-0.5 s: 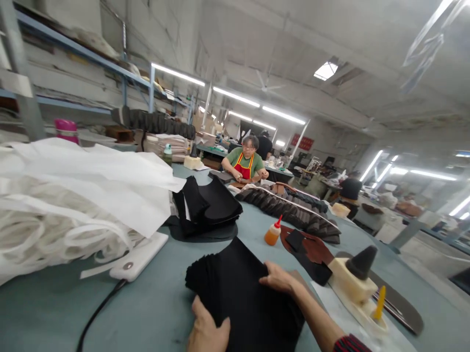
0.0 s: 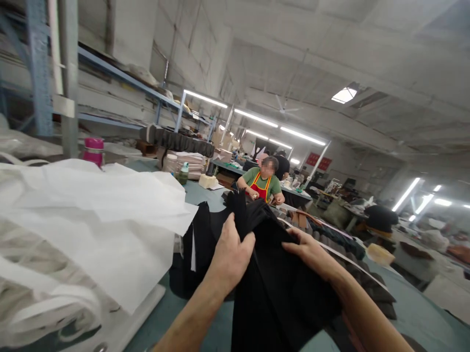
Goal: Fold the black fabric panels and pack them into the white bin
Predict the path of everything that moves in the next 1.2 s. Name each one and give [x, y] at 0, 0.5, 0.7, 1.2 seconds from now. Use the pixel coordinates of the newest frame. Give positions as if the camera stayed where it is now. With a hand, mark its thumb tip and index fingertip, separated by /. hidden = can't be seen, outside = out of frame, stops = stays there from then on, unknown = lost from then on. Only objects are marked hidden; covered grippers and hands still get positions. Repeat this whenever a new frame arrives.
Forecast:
stack of black fabric panels: [272, 274] [223, 221] [225, 224] [221, 222]
left hand: [249, 232]/[233, 214] [227, 217]/[209, 206] [224, 219]/[214, 204] [220, 216]/[221, 208]

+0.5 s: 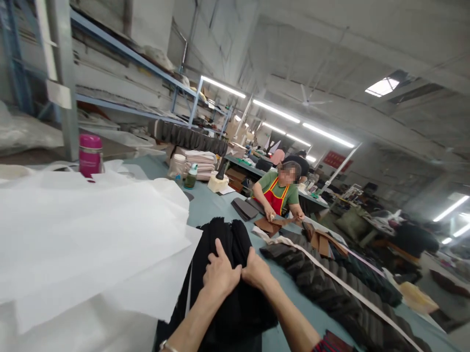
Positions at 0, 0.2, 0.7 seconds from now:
left hand: [237, 263]/[215, 241] [233, 265]/[222, 237] [228, 263]/[231, 245]

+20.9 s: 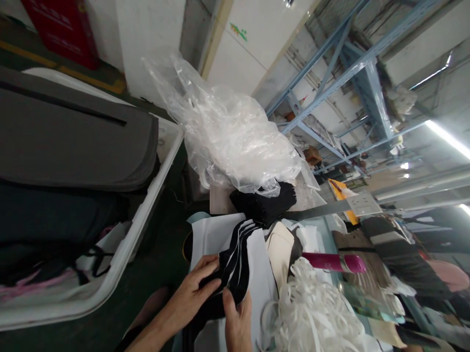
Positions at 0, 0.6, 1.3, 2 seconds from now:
left hand: [221, 279]/[227, 262] [230, 252]/[228, 258] [229, 262]/[227, 251] [235, 274]/[228, 251]
right hand: [227, 291]/[238, 269] [228, 292]/[235, 273] [224, 297]/[238, 271] [232, 299]/[241, 273]

